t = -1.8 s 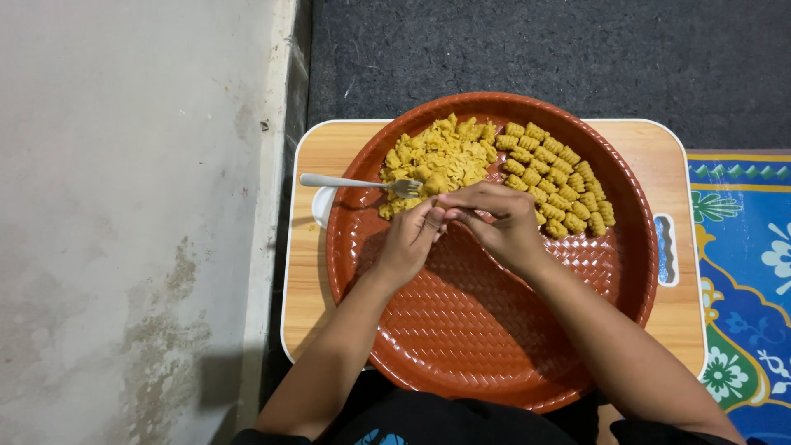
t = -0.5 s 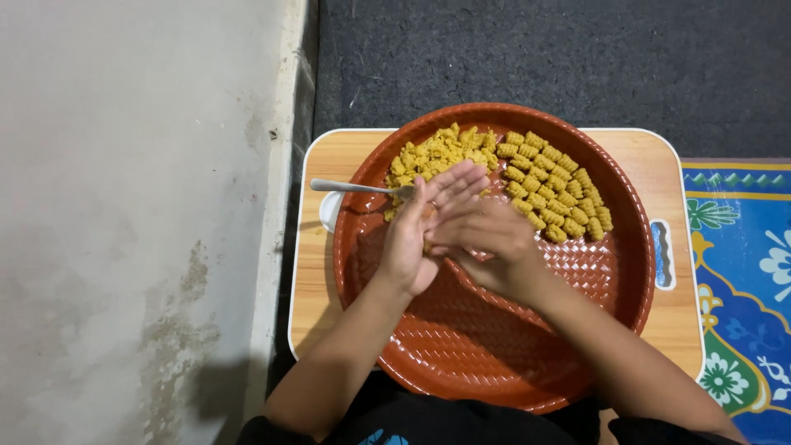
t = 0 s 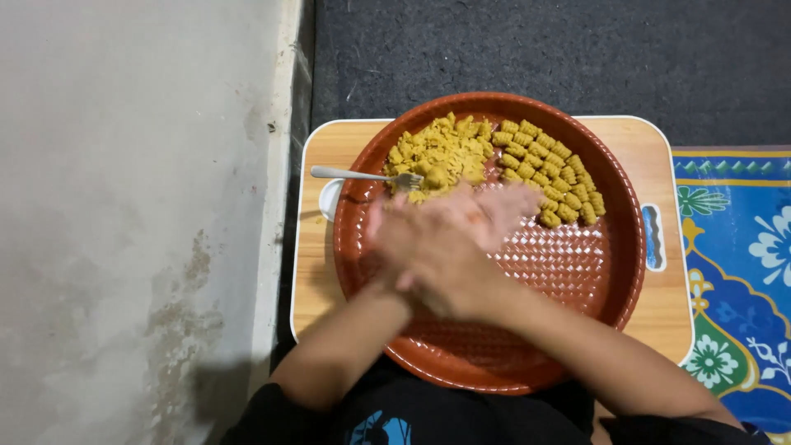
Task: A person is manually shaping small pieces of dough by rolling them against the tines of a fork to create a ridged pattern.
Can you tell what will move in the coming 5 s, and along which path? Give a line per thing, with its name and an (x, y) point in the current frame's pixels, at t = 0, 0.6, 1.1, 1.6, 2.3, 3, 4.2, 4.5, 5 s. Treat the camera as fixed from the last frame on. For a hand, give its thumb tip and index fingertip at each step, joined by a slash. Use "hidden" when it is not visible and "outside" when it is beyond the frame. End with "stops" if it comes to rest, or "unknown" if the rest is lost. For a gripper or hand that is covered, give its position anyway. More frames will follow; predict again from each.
metal fork: (367, 177) (367, 177) (367, 177) (367, 177) (367, 177) (370, 183) (371, 200) (376, 209) (402, 234)
small yellow dough piece: (433, 256) (439, 261) (451, 260) (471, 247) (478, 210) (496, 188) (451, 199) (471, 196) (467, 207)
left hand: (448, 168)/(504, 176) (475, 168)/(535, 183) (466, 190)/(514, 193) (473, 206)/(510, 203) (473, 199)/(466, 147) (399, 175)/(394, 189) (381, 186)/(395, 216) (391, 200)/(404, 224) (406, 236)/(430, 232)
right hand: (397, 282)/(389, 271) (401, 301)/(376, 262) (398, 276)/(384, 235) (448, 222)/(454, 152) (500, 183)/(472, 167) (498, 177)/(485, 185) (445, 220)/(434, 182) (461, 205)/(475, 175) (454, 220)/(452, 201)

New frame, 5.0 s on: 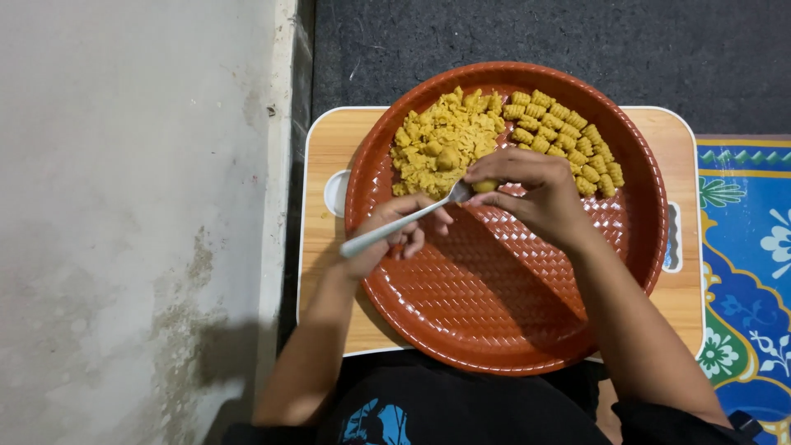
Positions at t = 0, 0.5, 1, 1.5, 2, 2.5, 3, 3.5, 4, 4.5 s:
metal fork: (414, 216) (419, 243) (418, 249) (420, 246) (429, 244) stops
small yellow dough piece: (483, 184) (466, 197) (466, 202) (464, 197) (471, 193) (476, 192) (480, 192) stops
left hand: (419, 218)/(443, 214) (437, 224)/(442, 244) (436, 228)/(442, 250) (436, 227)/(443, 248) (440, 225)/(448, 250) (442, 228)/(449, 254) stops
right hand: (468, 199)/(466, 178) (460, 211)/(447, 192) (460, 217)/(448, 200) (466, 221)/(457, 149) (448, 214)/(455, 159) (457, 194)/(453, 183) (466, 185)/(459, 181) (473, 181)/(461, 186) (481, 171)/(461, 187) (462, 207)/(459, 185)

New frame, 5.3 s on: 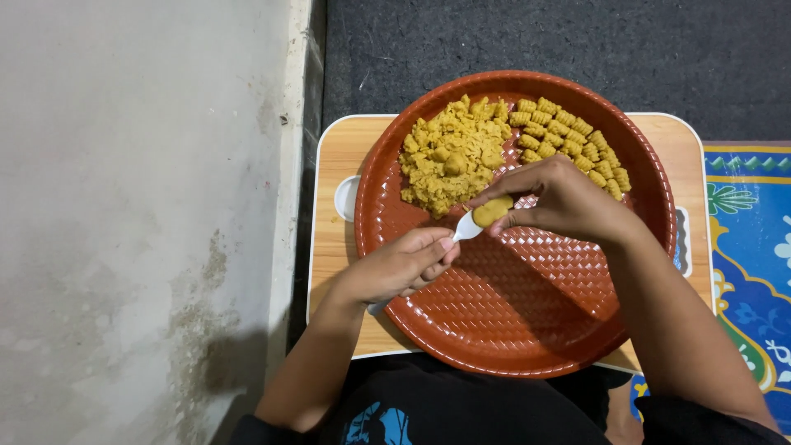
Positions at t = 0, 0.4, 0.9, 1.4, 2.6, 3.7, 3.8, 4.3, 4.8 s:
small yellow dough piece: (492, 210) (487, 202) (488, 192) (486, 195) (485, 207) (479, 198) stops
right hand: (481, 240)/(470, 208) (485, 224)/(470, 174) (471, 186)/(466, 188) (479, 181)/(470, 196) (487, 231)/(467, 201) (458, 213)/(463, 187) (459, 212)/(463, 188) (477, 183)/(469, 188) (487, 177)/(469, 193)

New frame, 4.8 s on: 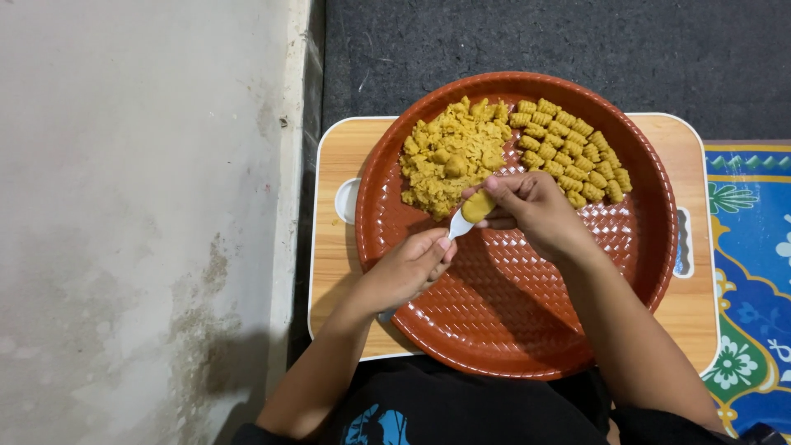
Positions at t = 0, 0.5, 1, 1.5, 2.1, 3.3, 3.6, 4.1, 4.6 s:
small yellow dough piece: (480, 204) (470, 197) (470, 197) (467, 195) (464, 196) (460, 198) (459, 198) (465, 199) (472, 200)
right hand: (488, 179)/(471, 195) (466, 217)/(472, 199) (458, 208)/(465, 204) (468, 200)/(465, 201) (455, 206)/(460, 199) (460, 209)/(462, 206) (460, 211)/(455, 208) (464, 202)/(462, 199) (461, 204)/(470, 181)

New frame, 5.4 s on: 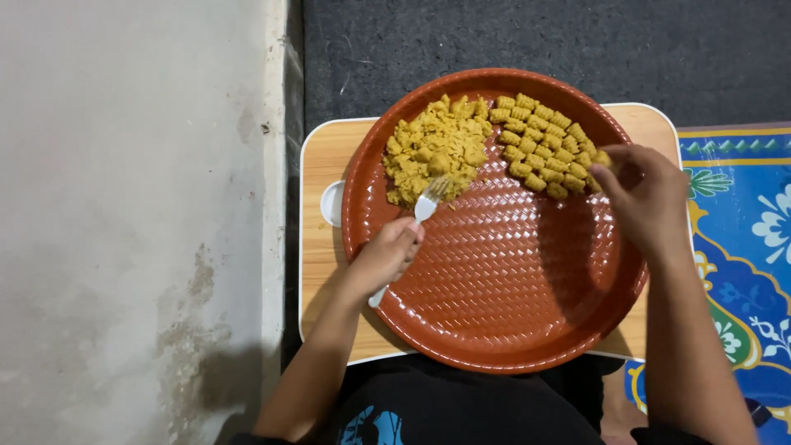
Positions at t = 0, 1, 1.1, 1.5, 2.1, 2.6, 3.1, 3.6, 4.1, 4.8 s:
metal fork: (408, 240) (404, 242) (396, 237) (366, 210) (361, 183) (361, 194) stops
small yellow dough piece: (601, 161) (595, 195) stops
small yellow dough lump: (438, 163) (438, 163) (438, 163) (438, 164) (443, 159) (450, 162) (446, 172) (458, 147) (448, 162) (450, 168)
left hand: (416, 225)/(421, 246) (408, 229)/(416, 246) (402, 226)/(413, 246) (380, 211)/(380, 229) (385, 191)/(381, 195) (447, 165)/(443, 178) (433, 173)/(445, 180) (435, 175)/(429, 185) (438, 157)/(428, 178) (438, 160)/(447, 181)
right hand: (590, 166)/(601, 154) (582, 196)/(592, 194) (575, 184)/(591, 175) (440, 180)/(436, 160) (443, 166)/(438, 147) (444, 162)/(439, 146) (437, 181)/(432, 159) (464, 143)/(457, 135) (444, 170)/(440, 149) (439, 174)/(439, 156)

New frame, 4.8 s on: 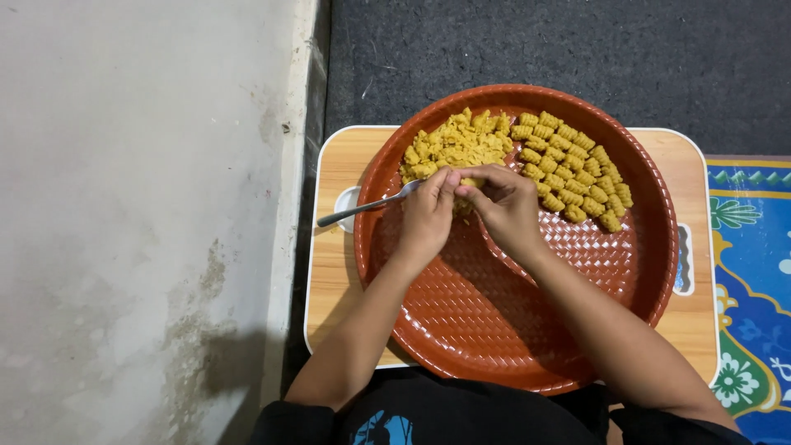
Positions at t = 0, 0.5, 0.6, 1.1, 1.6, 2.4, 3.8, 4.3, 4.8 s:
small yellow dough lump: (466, 183) (482, 159) (482, 160) (464, 173) (455, 181) (457, 192) (467, 245) (446, 265) (478, 230)
left hand: (455, 173)/(462, 195) (437, 172)/(420, 188) (437, 174)/(426, 186) (455, 170)/(454, 190) (444, 172)/(455, 192) (447, 177)/(466, 194) (465, 170)/(502, 167) (442, 181)/(502, 183) (450, 189)/(479, 162)
right hand: (454, 188)/(456, 170) (487, 159)/(482, 143) (489, 160)/(486, 145) (471, 179)/(475, 151) (467, 175)/(467, 164) (454, 190)/(451, 178) (431, 227)/(428, 183) (411, 304)/(388, 244) (488, 214)/(481, 154)

